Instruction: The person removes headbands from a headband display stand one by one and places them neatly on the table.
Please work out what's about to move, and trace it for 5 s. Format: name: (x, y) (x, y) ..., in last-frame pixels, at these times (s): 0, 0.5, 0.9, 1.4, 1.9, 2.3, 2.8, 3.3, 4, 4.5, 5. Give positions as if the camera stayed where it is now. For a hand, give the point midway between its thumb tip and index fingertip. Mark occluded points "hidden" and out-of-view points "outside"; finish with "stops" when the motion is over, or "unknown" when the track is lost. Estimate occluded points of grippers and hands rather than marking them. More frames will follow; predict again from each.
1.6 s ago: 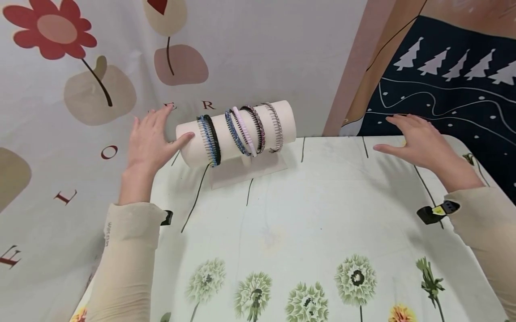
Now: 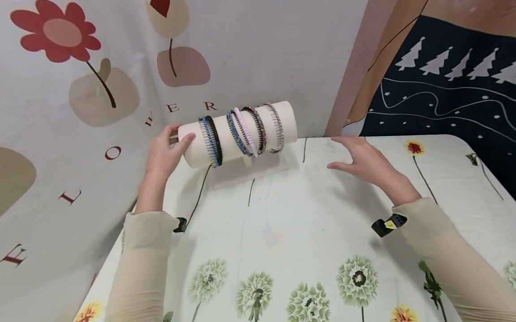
right hand: (324, 152) (307, 157) (294, 160) (284, 158) (277, 158) (272, 158) (271, 158) (273, 157) (275, 155) (278, 154) (281, 153)

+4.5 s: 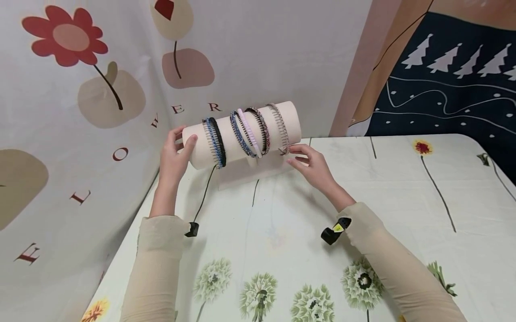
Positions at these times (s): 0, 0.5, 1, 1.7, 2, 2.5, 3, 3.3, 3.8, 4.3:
silver rhinestone toothed headband: (282, 127) (284, 125) (288, 123) (302, 114) (315, 106) (330, 107) (337, 116) (339, 123) (335, 133) (324, 140)
right hand: (281, 154) (284, 153) (289, 149) (305, 136) (315, 129) (329, 129) (336, 135) (338, 138) (335, 141) (326, 147)

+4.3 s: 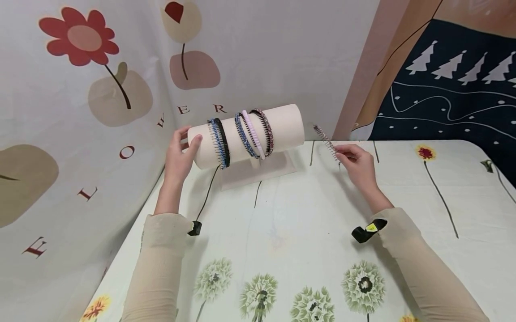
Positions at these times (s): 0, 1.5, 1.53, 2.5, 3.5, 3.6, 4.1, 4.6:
silver rhinestone toothed headband: (327, 143) (306, 156) (306, 156) (309, 162) (308, 157) stops
right hand: (329, 150) (316, 165) (316, 165) (317, 170) (308, 167) (305, 167) (292, 166) (277, 159)

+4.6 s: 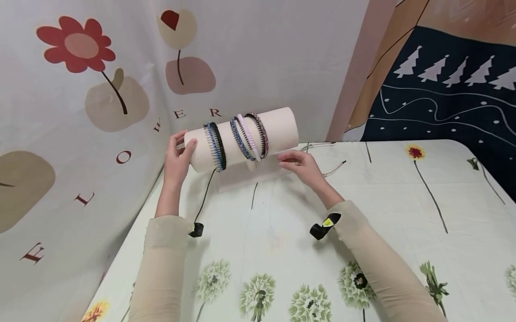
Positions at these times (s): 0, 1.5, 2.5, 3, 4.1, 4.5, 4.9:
black toothed headband with pink rhinestones: (263, 133) (270, 132) (285, 125) (294, 120) stops
left hand: (182, 134) (183, 134) (183, 134) (182, 134) (182, 134) (181, 131) (180, 120)
right hand: (272, 161) (266, 156) (284, 146) (295, 142) stops

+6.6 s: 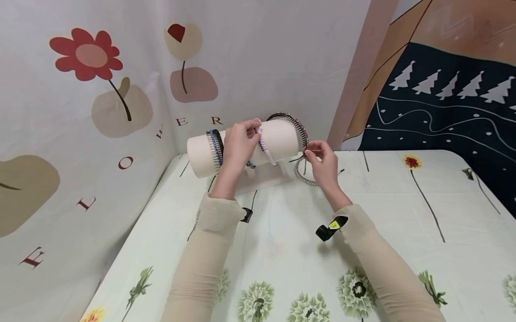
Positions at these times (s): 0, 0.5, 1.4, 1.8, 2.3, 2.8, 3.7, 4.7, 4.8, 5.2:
black toothed headband with pink rhinestones: (300, 127) (311, 122) (319, 119) (356, 116) (382, 121) (393, 123) (400, 131) (393, 138) (392, 139) (385, 144)
left hand: (253, 128) (251, 128) (254, 129) (253, 129) (253, 127) (234, 118) (199, 121) (186, 130) (185, 131) (183, 134)
right hand: (301, 147) (314, 144) (324, 142) (346, 140) (374, 145) (385, 148) (392, 153) (390, 158) (389, 159) (385, 161)

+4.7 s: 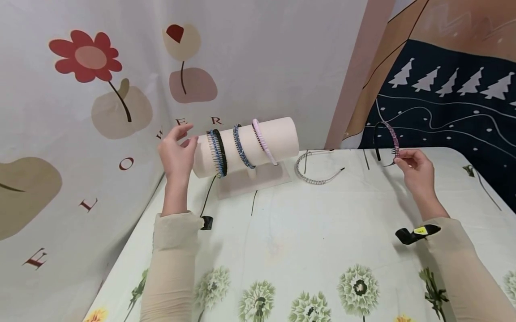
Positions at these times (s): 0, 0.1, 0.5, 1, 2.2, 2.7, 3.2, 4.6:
black toothed headband with pink rhinestones: (393, 136) (392, 136) (385, 142) (378, 145) (358, 155) (351, 161) (350, 165) (347, 172)
right hand: (391, 156) (390, 157) (386, 158) (381, 161) (371, 168) (368, 172) stops

